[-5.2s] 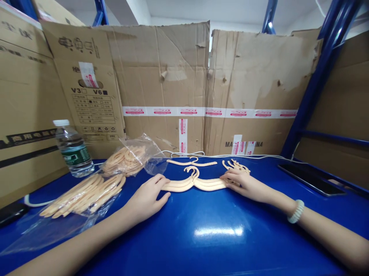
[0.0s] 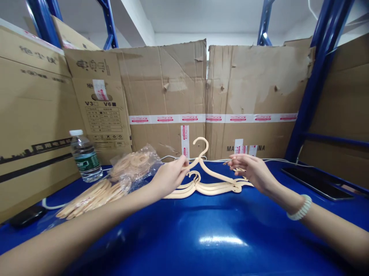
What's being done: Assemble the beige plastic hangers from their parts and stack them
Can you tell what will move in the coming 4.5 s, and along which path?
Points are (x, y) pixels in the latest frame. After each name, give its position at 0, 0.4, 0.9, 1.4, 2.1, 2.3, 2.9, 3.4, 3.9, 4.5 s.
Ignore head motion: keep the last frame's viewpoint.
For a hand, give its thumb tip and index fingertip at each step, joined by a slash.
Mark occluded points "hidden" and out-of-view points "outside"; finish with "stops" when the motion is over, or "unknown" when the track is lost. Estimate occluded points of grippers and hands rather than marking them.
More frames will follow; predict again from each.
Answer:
beige plastic hanger: (199, 159) (191, 172) (191, 177) (191, 179) (191, 181) (192, 182) (186, 173) (194, 194) (195, 191) (197, 189)
small beige hanger end piece: hidden (228, 165) (232, 170) (231, 171) (233, 171) (234, 170) (235, 168) (243, 196) (253, 194) (247, 195)
left hand: (187, 168)/(187, 169) (179, 186)/(184, 182) (179, 186)/(183, 183) (179, 186)/(183, 183) (180, 188)/(185, 185) (181, 188)/(186, 186) (175, 187)/(180, 183) (174, 200)/(177, 203) (183, 204)/(185, 185) (187, 202)/(187, 184)
right hand: (234, 157)/(230, 158) (226, 175)/(227, 168) (224, 182)/(223, 184) (225, 181)/(228, 183) (224, 182)/(229, 183) (224, 181)/(230, 182) (240, 163)/(238, 164) (243, 190)/(244, 191) (216, 198)/(210, 182) (236, 171)/(238, 170)

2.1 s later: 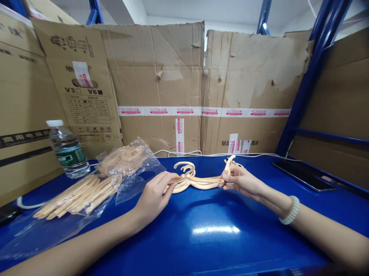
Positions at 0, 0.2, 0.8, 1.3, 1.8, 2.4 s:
beige plastic hanger: (186, 176) (187, 177) (181, 168) (189, 189) (190, 186) (191, 183)
small beige hanger end piece: (228, 165) (229, 164) (231, 162) (237, 189) (247, 188) (240, 188)
left hand: (175, 183)/(180, 180) (175, 183)/(180, 181) (169, 182)/(175, 178) (168, 195)/(171, 199) (177, 199)/(180, 180) (182, 197)/(182, 179)
right hand: (219, 176)/(224, 177) (220, 175)/(225, 176) (236, 157)/(233, 158) (237, 184)/(239, 184) (211, 192)/(205, 177) (230, 165)/(232, 164)

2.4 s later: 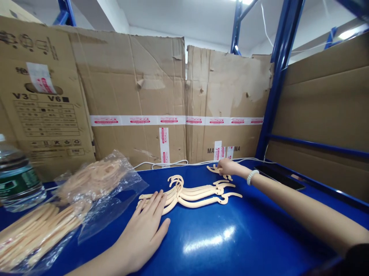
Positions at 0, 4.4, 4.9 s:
right hand: (217, 173)/(219, 172) (197, 191)/(192, 177) (199, 182)/(193, 173)

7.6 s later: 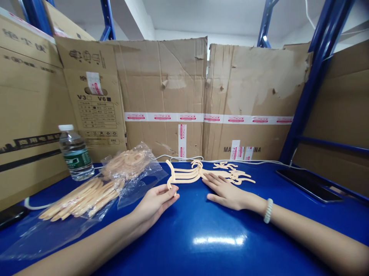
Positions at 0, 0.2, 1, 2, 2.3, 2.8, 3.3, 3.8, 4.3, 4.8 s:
beige plastic hanger: (200, 176) (200, 176) (206, 176) (208, 178) (206, 181) (209, 172) (206, 180) (203, 188) stops
small beige hanger end piece: (244, 179) (244, 179) (246, 181) (250, 189) (254, 194) (260, 196) (264, 197) hidden hidden hidden
small beige hanger end piece: (171, 175) (162, 179) (158, 176) (160, 177) (156, 177) (153, 177) (160, 186) (156, 189) (162, 190) (154, 190)
left hand: (181, 189)/(177, 188) (179, 188)/(176, 188) (173, 183)/(166, 185) (170, 188)/(166, 188) (168, 187)/(164, 187) (166, 183)/(166, 181) (193, 237)/(208, 232) (191, 228)/(195, 204) (163, 184)/(168, 178) (114, 160)/(111, 149)
right hand: (207, 198)/(201, 180) (206, 191)/(201, 177) (215, 183)/(214, 181) (215, 185)/(214, 184) (214, 188)/(212, 188) (213, 185)/(216, 183) (212, 188)/(209, 187) (215, 194)/(211, 192) (223, 193)/(221, 197) (223, 193)/(222, 197)

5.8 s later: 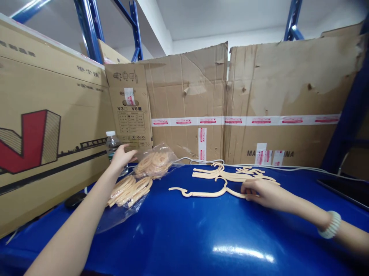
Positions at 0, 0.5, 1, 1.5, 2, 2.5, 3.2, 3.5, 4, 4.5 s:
beige plastic hanger: (220, 174) (220, 174) (220, 174) (220, 174) (220, 174) (220, 174) (220, 174) (220, 174) (221, 170) (233, 176)
small beige hanger end piece: hidden hidden hidden hidden hidden (247, 160) (208, 183) (199, 183) (193, 186) (186, 182)
left hand: (136, 150)/(132, 145) (219, 230)/(224, 206) (212, 219)/(215, 202) (213, 220)/(223, 212) (213, 221)/(224, 212) (214, 216)/(221, 205) (213, 198)/(209, 200) (209, 195)/(204, 196) (209, 195)/(201, 193) (205, 185)/(199, 187)
right hand: (248, 194)/(246, 198) (245, 194)/(244, 196) (251, 178)/(248, 178) (248, 176)/(242, 172) (244, 176)/(240, 172) (251, 163)/(241, 162) (241, 175)/(232, 172) (245, 179)/(242, 178) (243, 178)/(244, 179) (257, 181)/(256, 179)

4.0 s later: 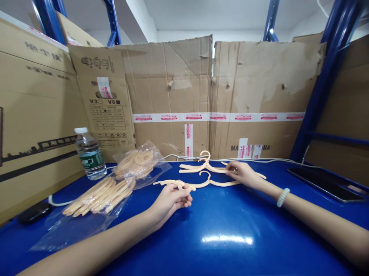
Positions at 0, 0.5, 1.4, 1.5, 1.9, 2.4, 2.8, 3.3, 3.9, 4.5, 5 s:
beige plastic hanger: (206, 166) (217, 171) (223, 174) (223, 176) (220, 177) (212, 165) (219, 166) (209, 187) (210, 186) stops
small beige hanger end piece: (178, 184) (170, 180) (172, 175) (171, 175) (168, 175) (162, 178) (176, 184) (162, 192) (162, 184) (156, 191) (156, 186)
left hand: (194, 191)/(187, 190) (190, 182)/(185, 184) (187, 181)/(182, 184) (187, 182)/(181, 184) (183, 186)/(176, 184) (179, 181)/(171, 182) (201, 213)/(203, 212) (202, 222)/(206, 203) (194, 207)/(191, 187) (181, 192)/(189, 189) (178, 186)/(184, 186)
right hand: (227, 172)/(228, 173) (239, 175)/(239, 172) (243, 179)/(237, 174) (242, 180)/(238, 175) (239, 183)/(240, 180) (236, 183)/(236, 179) (244, 181)/(243, 178) (234, 193)/(234, 195) (243, 193)/(235, 184) (247, 186)/(241, 183) (246, 188)/(241, 184)

